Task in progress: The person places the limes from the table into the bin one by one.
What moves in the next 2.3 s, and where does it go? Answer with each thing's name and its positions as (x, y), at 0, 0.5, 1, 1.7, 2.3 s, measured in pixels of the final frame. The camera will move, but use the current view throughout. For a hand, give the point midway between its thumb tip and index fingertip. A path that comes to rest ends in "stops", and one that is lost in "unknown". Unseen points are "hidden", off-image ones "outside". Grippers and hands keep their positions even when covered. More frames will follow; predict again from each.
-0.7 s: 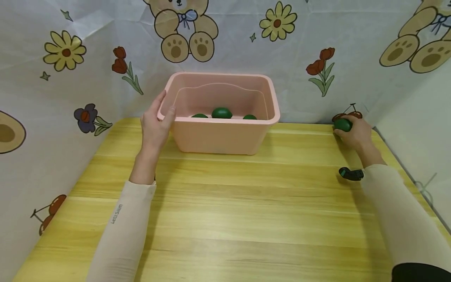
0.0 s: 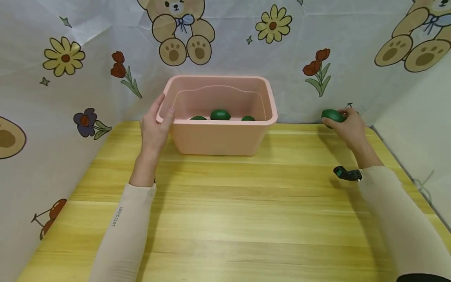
green lime: (333, 116) (309, 90) (259, 90) (251, 105) hidden
right hand: (335, 114) (309, 86) (257, 88) (248, 103) (255, 95)

